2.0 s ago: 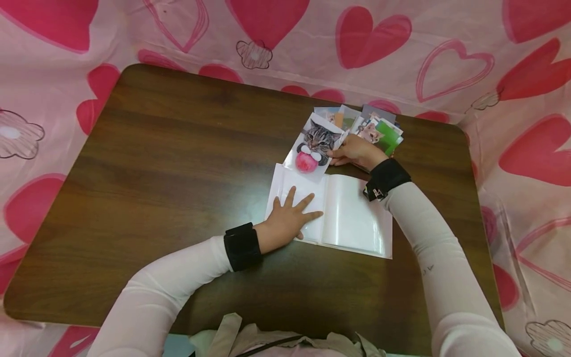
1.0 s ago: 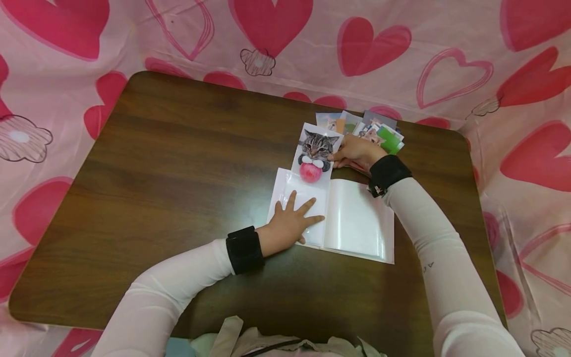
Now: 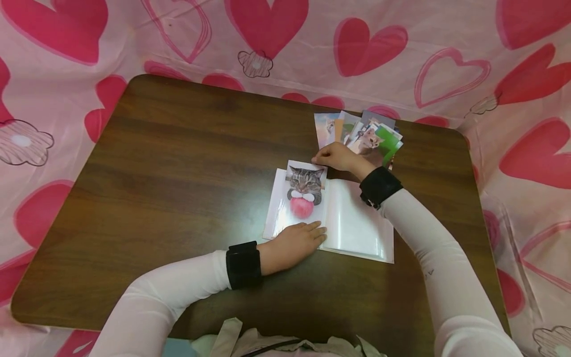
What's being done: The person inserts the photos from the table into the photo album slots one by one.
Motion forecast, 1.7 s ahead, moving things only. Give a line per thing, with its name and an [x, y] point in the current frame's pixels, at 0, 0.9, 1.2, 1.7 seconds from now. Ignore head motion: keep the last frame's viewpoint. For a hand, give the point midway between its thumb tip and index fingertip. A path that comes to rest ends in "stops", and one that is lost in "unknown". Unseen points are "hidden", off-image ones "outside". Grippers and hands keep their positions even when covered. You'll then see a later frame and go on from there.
white photo album: [327, 215] [321, 216] [309, 216] hidden
photo of tabby cat with pink ball: [304, 191] [293, 204] [281, 203] hidden
left hand: [315, 240] [305, 236] [303, 237] unknown
right hand: [310, 163] [388, 144] [392, 147] unknown

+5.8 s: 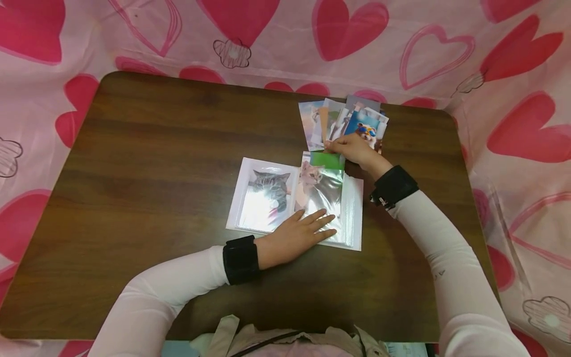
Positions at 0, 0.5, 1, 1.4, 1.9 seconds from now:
white photo album: [295, 203] [296, 203] [298, 206] [309, 210] hidden
photo of tabby cat with pink ball: [266, 196] [266, 196] [269, 201] [279, 203] [279, 204]
photo of ginger kitten on green background: [320, 184] [319, 200] [320, 204] [330, 207] hidden
left hand: [321, 236] [321, 237] [326, 237] [337, 240] unknown
right hand: [322, 149] [318, 167] [372, 129] [377, 132] unknown

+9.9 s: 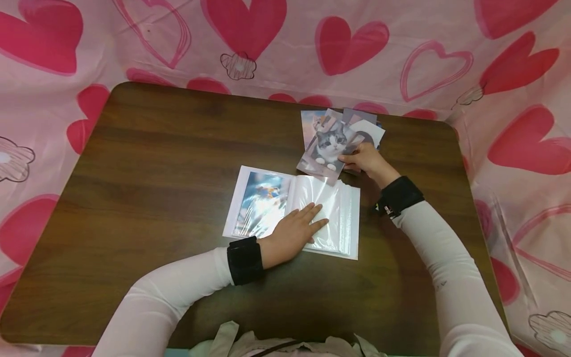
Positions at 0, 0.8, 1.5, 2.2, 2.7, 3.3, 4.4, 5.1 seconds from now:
white photo album: [292, 212] [293, 213] [292, 211] [293, 210] [293, 211] [293, 211] [293, 212] [304, 217]
blue photo of animal in sunglasses: [262, 203] [262, 203] [262, 203] [262, 203] [262, 203] [262, 203] [262, 203] [274, 208]
photo of grey and white cat: [329, 149] [324, 158] [331, 158] [327, 154] [321, 161] [316, 194] [314, 213] [327, 215]
left hand: [317, 231] [317, 232] [318, 231] [320, 232] [316, 242] [316, 244] [323, 244] [334, 248]
right hand: [337, 159] [332, 166] [338, 162] [339, 164] [332, 138] [322, 164] unknown

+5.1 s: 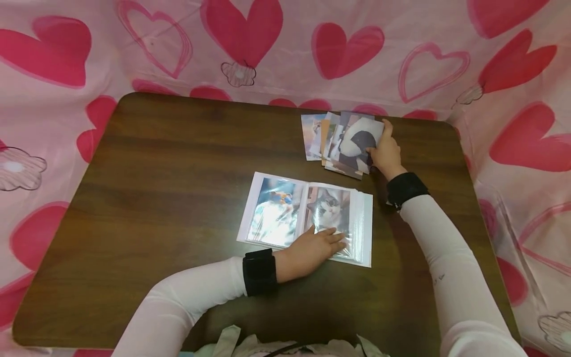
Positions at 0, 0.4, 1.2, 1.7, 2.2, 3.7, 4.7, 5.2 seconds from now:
photo of grey and white cat: [327, 216] [322, 201] hidden hidden hidden hidden hidden hidden
photo of panda: [360, 144] [372, 136] [314, 143] [298, 141] [301, 144] [294, 171] [290, 206] [288, 208]
left hand: [334, 249] [318, 220] [296, 232] [302, 230] [302, 230] [301, 241] stops
right hand: [374, 134] [382, 131] [324, 146] [309, 153] [313, 156] [299, 147] [288, 174] [293, 187]

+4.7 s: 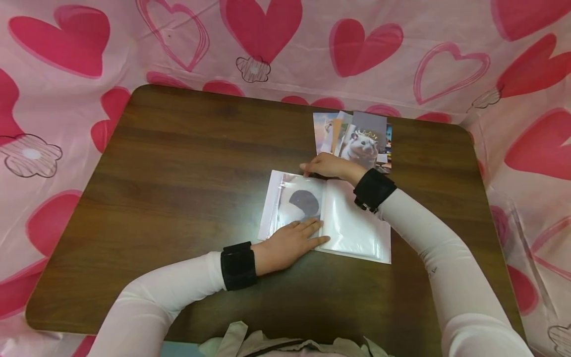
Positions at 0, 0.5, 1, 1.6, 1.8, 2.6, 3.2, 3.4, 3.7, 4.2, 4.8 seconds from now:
white photo album: [324, 216] [323, 216] [312, 217] [302, 213] stops
photo of panda: [300, 204] [298, 206] [286, 208] [273, 204] stops
photo of white hamster with crown: [360, 149] [360, 149] [359, 150] [361, 149] [356, 153] [346, 140] [347, 142] [347, 143] [345, 152] [341, 162] [338, 167]
left hand: [315, 245] [313, 244] [312, 241] [306, 233] [322, 230] [336, 235] unknown
right hand: [300, 172] [305, 185] [366, 136] [372, 136] [376, 134] [346, 156] [348, 157] [348, 160] [346, 169] [345, 175] [349, 168]

